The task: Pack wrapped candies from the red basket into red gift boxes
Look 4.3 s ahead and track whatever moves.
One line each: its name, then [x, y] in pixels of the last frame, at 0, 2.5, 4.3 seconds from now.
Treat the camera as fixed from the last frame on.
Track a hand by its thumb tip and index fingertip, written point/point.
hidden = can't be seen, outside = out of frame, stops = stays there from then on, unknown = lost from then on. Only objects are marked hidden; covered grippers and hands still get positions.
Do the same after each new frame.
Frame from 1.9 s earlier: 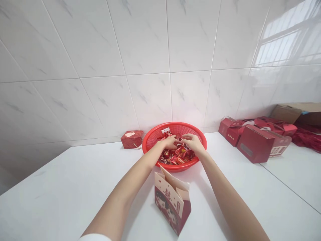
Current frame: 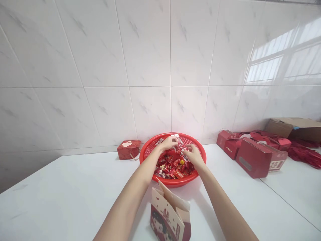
handful of red wrapped candies: [185, 151] [189, 146] [186, 147]
right hand: [182, 151]/[184, 147] [185, 143]/[186, 144] [184, 143]/[185, 143]

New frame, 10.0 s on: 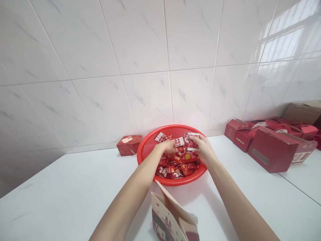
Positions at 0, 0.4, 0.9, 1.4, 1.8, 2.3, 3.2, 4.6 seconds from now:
red and cream gift box with cartoon couple: [174, 220] [174, 220] [174, 220] [174, 220] [174, 220] [174, 220] [174, 220] [182, 208]
handful of red wrapped candies: [193, 142] [193, 142] [193, 142] [193, 142] [192, 143] [193, 141] [200, 168] [187, 192]
left hand: [180, 152]/[175, 153] [179, 165]/[175, 160] [177, 161]/[177, 154] [180, 162]/[177, 158] [178, 165]/[176, 159] [183, 150]/[175, 149] [175, 168]/[169, 156] [173, 202]/[177, 179]
right hand: [188, 136]/[192, 136] [188, 136]/[192, 137] [189, 137]/[192, 137] [188, 136]/[191, 137] [187, 137]/[190, 137] [189, 133]/[191, 134] [192, 157]/[193, 150] [180, 192]/[178, 188]

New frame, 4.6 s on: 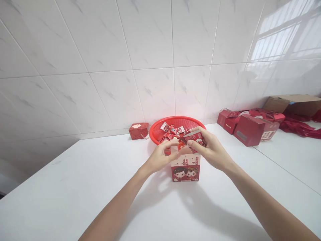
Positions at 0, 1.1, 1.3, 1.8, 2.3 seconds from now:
right hand: [188, 139]/[187, 139] [186, 138]/[182, 138] [179, 139]/[179, 139] [183, 148]/[180, 151] [192, 139]/[188, 138]

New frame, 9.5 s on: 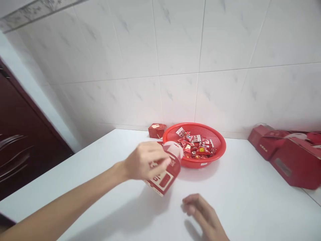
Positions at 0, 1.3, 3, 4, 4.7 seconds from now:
red gift box with white interior: [165, 170] [194, 185] [179, 185] stops
left hand: [168, 158]/[168, 164] [189, 198]/[190, 167] [200, 162]/[210, 144] [200, 149]/[202, 145] [197, 134]/[200, 135]

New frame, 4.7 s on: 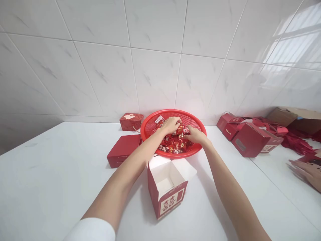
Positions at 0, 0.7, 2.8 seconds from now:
small bunch of red wrapped candies: [185, 131] [185, 130] [189, 121]
left hand: [178, 125]/[181, 125] [186, 138]/[183, 136] unknown
right hand: [184, 136]/[185, 129] [186, 133]/[184, 127] [187, 119]/[188, 118]

